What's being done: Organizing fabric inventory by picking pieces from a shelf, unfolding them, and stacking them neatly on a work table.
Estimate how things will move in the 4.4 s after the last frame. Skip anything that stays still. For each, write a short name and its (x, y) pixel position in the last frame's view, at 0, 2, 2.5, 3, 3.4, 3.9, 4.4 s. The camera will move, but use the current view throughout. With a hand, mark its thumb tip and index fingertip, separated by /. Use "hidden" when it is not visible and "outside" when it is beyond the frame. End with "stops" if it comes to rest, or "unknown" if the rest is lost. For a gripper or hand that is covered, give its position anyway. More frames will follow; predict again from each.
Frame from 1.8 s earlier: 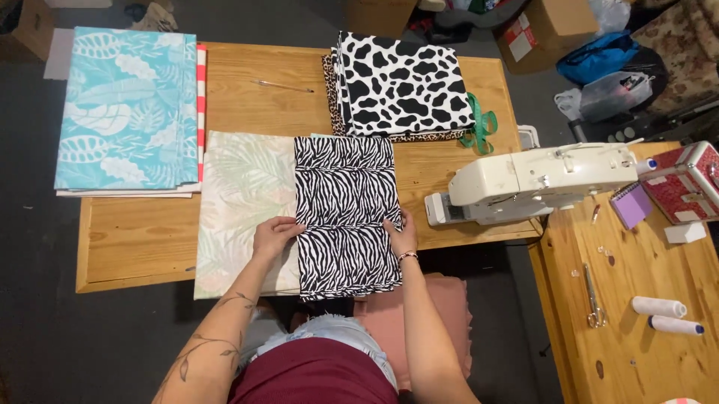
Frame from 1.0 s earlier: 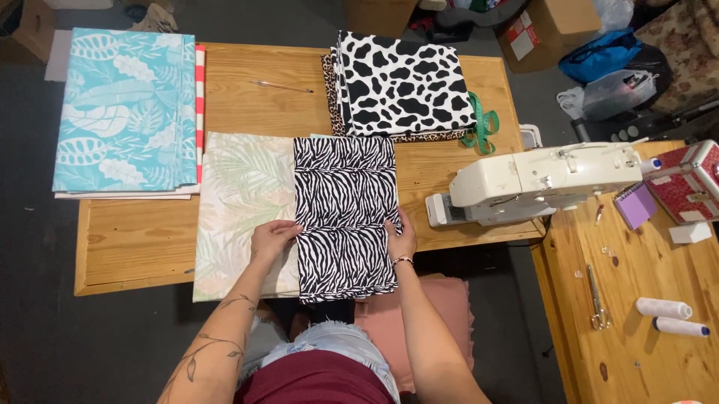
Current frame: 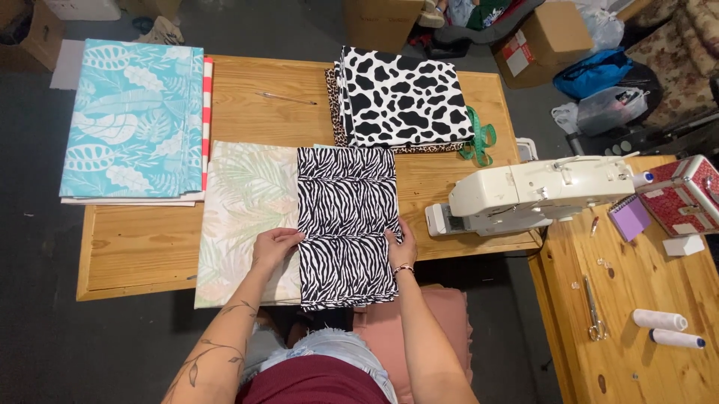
zebra-print fabric: (347, 227) (300, 235) stops
left hand: (307, 237)/(296, 231) (239, 289)/(213, 256) (232, 303)/(210, 257) outside outside outside (58, 341)/(77, 337)

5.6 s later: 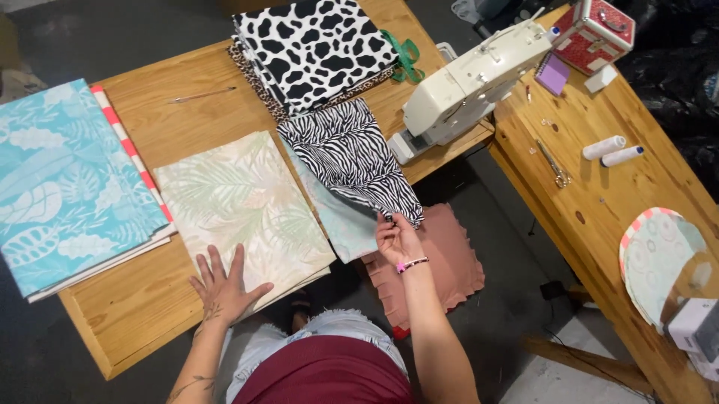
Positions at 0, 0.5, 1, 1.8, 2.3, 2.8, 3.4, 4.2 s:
zebra-print fabric: (352, 159) (347, 169) (240, 224) (241, 230) (241, 226) (243, 227) (260, 225) (263, 228)
left hand: (273, 284)/(240, 245) (265, 281)/(240, 249) (227, 239)/(220, 241) (217, 244)/(202, 242) (209, 252)/(194, 249) (210, 254)/(196, 255) (232, 268)/(234, 247) (237, 277)/(240, 246)
right hand: (390, 215)/(380, 215) (368, 216)/(368, 218) (280, 280)/(280, 262) (300, 261)/(316, 231) (303, 253)/(314, 225) (308, 255)/(315, 227) (307, 258)/(310, 230) (303, 257)/(312, 226)

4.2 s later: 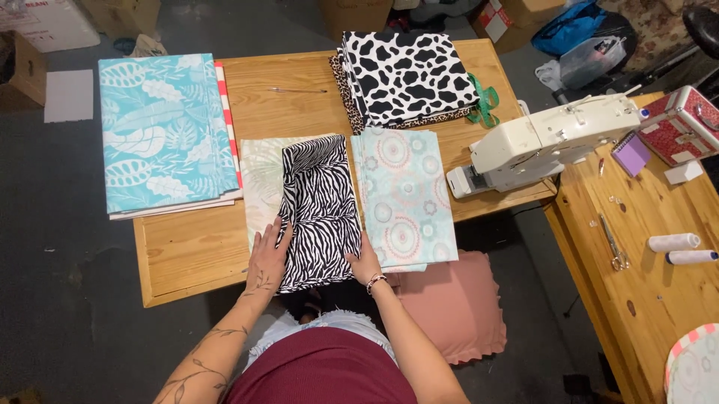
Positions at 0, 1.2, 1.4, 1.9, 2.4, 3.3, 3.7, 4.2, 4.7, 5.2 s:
zebra-print fabric: (319, 213) (320, 213) (318, 214) (318, 216) (321, 209) (318, 211) (323, 214) (317, 212) (302, 213) (303, 213)
mint circle-pattern fabric: (404, 198) (404, 198) (404, 198) (404, 198) (404, 198) (407, 195) (405, 200) (403, 198) (402, 201) (427, 195)
left hand: (280, 251)/(292, 224) (275, 248)/(289, 227) (275, 248)/(289, 227) (274, 249)/(289, 226) (282, 247)/(288, 222) (280, 252)/(286, 223) (281, 248)/(292, 225) (277, 253)/(284, 224) (263, 238)/(252, 232) (263, 241)/(246, 231)
right hand: (342, 253)/(358, 227) (343, 253)/(361, 229) (343, 254)/(361, 229) (344, 254)/(361, 229) (379, 261)/(391, 234) (450, 236)/(451, 221) (429, 250)/(459, 269) (413, 252)/(417, 255) (411, 254)/(414, 259) (433, 260)/(428, 249)

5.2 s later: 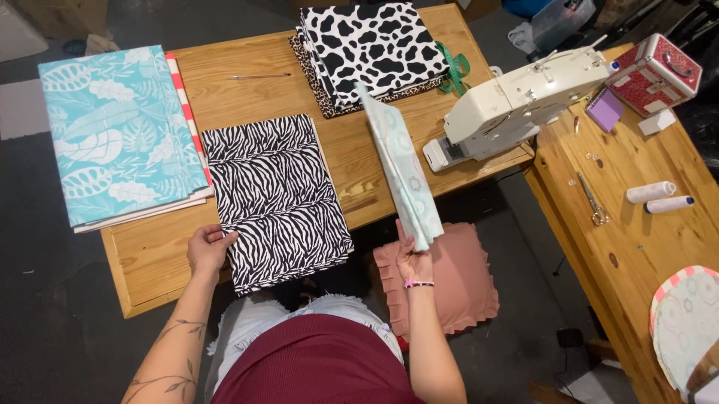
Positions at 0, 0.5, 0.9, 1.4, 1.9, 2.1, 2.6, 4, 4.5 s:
zebra-print fabric: (277, 202) (279, 201) (278, 200) (277, 199) (284, 188) (283, 187) (272, 186) (183, 163) (263, 178)
mint circle-pattern fabric: (402, 171) (389, 182) (387, 178) stops
left hand: (238, 235)/(220, 227) (238, 235)/(219, 228) (238, 234)/(218, 228) (239, 237)/(232, 246) (255, 237)/(250, 232) (254, 239)/(248, 231) (229, 232)/(220, 213) (134, 215)/(120, 200) (230, 223)/(222, 216)
right hand: (413, 235)/(408, 225) (396, 236)/(400, 236) (393, 229)/(395, 246) (340, 244)/(338, 256) (362, 229)/(353, 243) (354, 224)/(345, 237) (311, 202)/(319, 192) (238, 181)/(254, 168) (305, 178)/(321, 166)

